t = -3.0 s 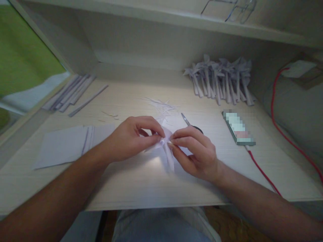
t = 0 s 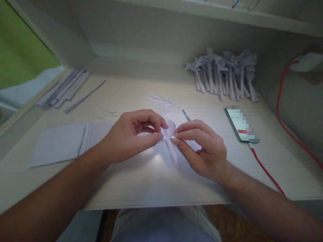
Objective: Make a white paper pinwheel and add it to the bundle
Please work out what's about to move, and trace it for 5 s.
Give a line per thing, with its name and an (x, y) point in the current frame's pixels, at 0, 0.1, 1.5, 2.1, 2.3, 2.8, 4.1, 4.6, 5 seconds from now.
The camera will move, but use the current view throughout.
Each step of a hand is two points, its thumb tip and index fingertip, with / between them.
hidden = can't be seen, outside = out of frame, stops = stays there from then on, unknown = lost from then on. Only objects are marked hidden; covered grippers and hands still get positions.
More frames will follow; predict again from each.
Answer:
white paper pinwheel head: (169, 137) (169, 138) (168, 139) (167, 132) (169, 134) (171, 126) (172, 129) (172, 131) (168, 133)
left hand: (164, 136)/(162, 136) (164, 135)/(164, 136) (163, 133)/(168, 134) (164, 132)/(166, 122) (167, 131)/(166, 122) (181, 137)/(185, 124) (174, 139)/(180, 134) (168, 132)/(173, 133) (165, 132)/(165, 136)
right hand: (177, 142)/(175, 142) (178, 141)/(176, 140) (173, 137)/(171, 137) (176, 137)/(175, 137) (178, 135)/(176, 135) (182, 132)/(181, 128) (179, 135)/(178, 139) (179, 134)/(177, 135) (176, 134)/(174, 135)

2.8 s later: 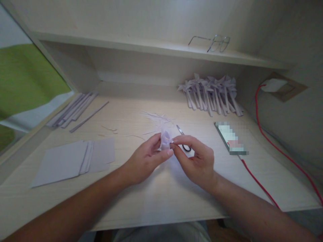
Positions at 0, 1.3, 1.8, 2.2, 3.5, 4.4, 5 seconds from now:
white paper pinwheel head: (166, 141) (167, 144) (167, 146) (164, 147) (163, 147) (166, 148) (168, 147)
left hand: (174, 151)/(177, 139) (168, 153)/(174, 148) (164, 147)/(168, 147) (161, 147)/(161, 151) (159, 148)/(162, 149) (163, 148)/(166, 148) (166, 149)/(166, 150)
right hand: (175, 146)/(174, 143) (173, 149)/(172, 152) (174, 148)/(172, 149) (171, 148)/(169, 149) (166, 149)/(169, 146) (172, 147)/(171, 151) (171, 147)/(173, 154)

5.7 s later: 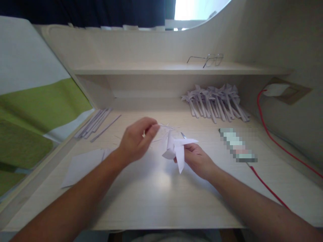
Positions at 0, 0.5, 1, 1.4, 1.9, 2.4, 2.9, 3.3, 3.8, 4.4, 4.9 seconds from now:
white paper pinwheel head: (176, 148) (171, 152) (182, 141) (183, 141) (180, 142) (162, 119) (169, 105) (211, 90) (221, 94) (220, 96) hidden
rolled white paper stick: (106, 128) (109, 125) (154, 144) (164, 147) (167, 147) (166, 159) (177, 138) (213, 112) (225, 111) (225, 111) (222, 103)
left hand: (154, 126)/(153, 129) (115, 123)/(113, 124) (158, 141)/(156, 144) (163, 150)/(167, 149) (166, 153)/(171, 151) (163, 139)/(167, 141) (166, 139)/(167, 136) (172, 153)/(174, 151) (172, 151)/(173, 152) stops
right hand: (176, 151)/(174, 158) (171, 154)/(170, 162) (185, 141)/(183, 150) (186, 141)/(185, 149) (185, 142)/(185, 151) (171, 153)/(176, 159) (176, 150)/(181, 158) (209, 122)/(211, 124) (225, 118)/(227, 115) (227, 118)/(231, 115) (220, 105)/(224, 102)

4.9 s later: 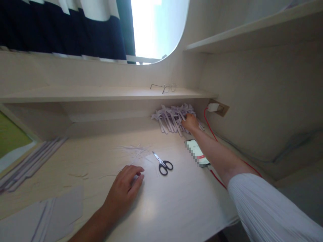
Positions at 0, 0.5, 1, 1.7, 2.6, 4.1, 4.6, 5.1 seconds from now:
white paper pinwheel head: hidden hidden hidden hidden (136, 170) (140, 174) (148, 165) (149, 165)
rolled white paper stick: (184, 118) (178, 115) (122, 178) (121, 181) (116, 174) (128, 174) (129, 173) (126, 172)
left hand: (142, 175)/(144, 174) (139, 172)/(140, 169) (122, 162)/(126, 163) (123, 160)/(126, 165) (132, 176)/(133, 175) (135, 177)/(135, 184) (132, 176)/(138, 180) (129, 177)/(133, 179)
right hand: (183, 120)/(185, 117) (175, 118)/(176, 119) (154, 140)/(154, 140) (176, 121)/(177, 119) (139, 171)/(141, 167) (140, 177)/(140, 179) (149, 165)/(147, 165) (151, 166)/(149, 164)

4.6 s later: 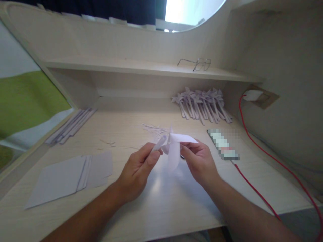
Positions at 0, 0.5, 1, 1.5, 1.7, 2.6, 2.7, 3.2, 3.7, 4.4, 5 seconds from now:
white paper pinwheel head: (174, 145) (177, 145) (174, 147) (178, 157) (175, 161) (174, 167) (174, 167) (172, 165) (170, 165) (171, 150) (176, 159)
rolled white paper stick: (155, 149) (153, 147) (159, 152) (163, 157) (162, 161) (163, 164) (163, 165) (165, 167) (164, 166) (157, 155) (163, 159)
left hand: (159, 152)/(163, 157) (157, 152)/(159, 155) (160, 154)/(163, 165) (157, 163)/(165, 151) (156, 163)/(168, 153) (158, 166)/(164, 163) (159, 165)/(165, 162) (164, 169)/(168, 167) (164, 167)/(166, 166) (161, 160)/(168, 146) (161, 167)/(169, 155)
right hand: (176, 145)/(172, 145) (179, 147)/(175, 144) (177, 149)/(177, 152) (178, 164)/(182, 165) (178, 165)/(180, 166) (177, 170)/(177, 172) (177, 169)/(177, 172) (174, 170)/(171, 172) (174, 168)/(171, 173) (172, 149)/(169, 153) (177, 164)/(172, 165)

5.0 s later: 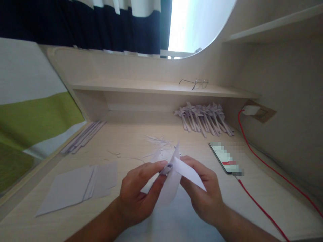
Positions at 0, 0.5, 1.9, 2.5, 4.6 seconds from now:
white paper pinwheel head: (176, 170) (176, 168) (164, 156) (175, 162) (169, 166)
rolled white paper stick: (165, 170) (164, 168) (161, 186) (164, 161) (147, 179)
left hand: (163, 177)/(169, 166) (159, 175)/(168, 165) (162, 158)/(162, 152) (165, 168)/(169, 161) (163, 174)/(160, 166)
right hand: (177, 175)/(173, 175) (180, 173)/(177, 175) (168, 160)/(174, 164) (176, 157)/(173, 166) (175, 170)/(173, 190)

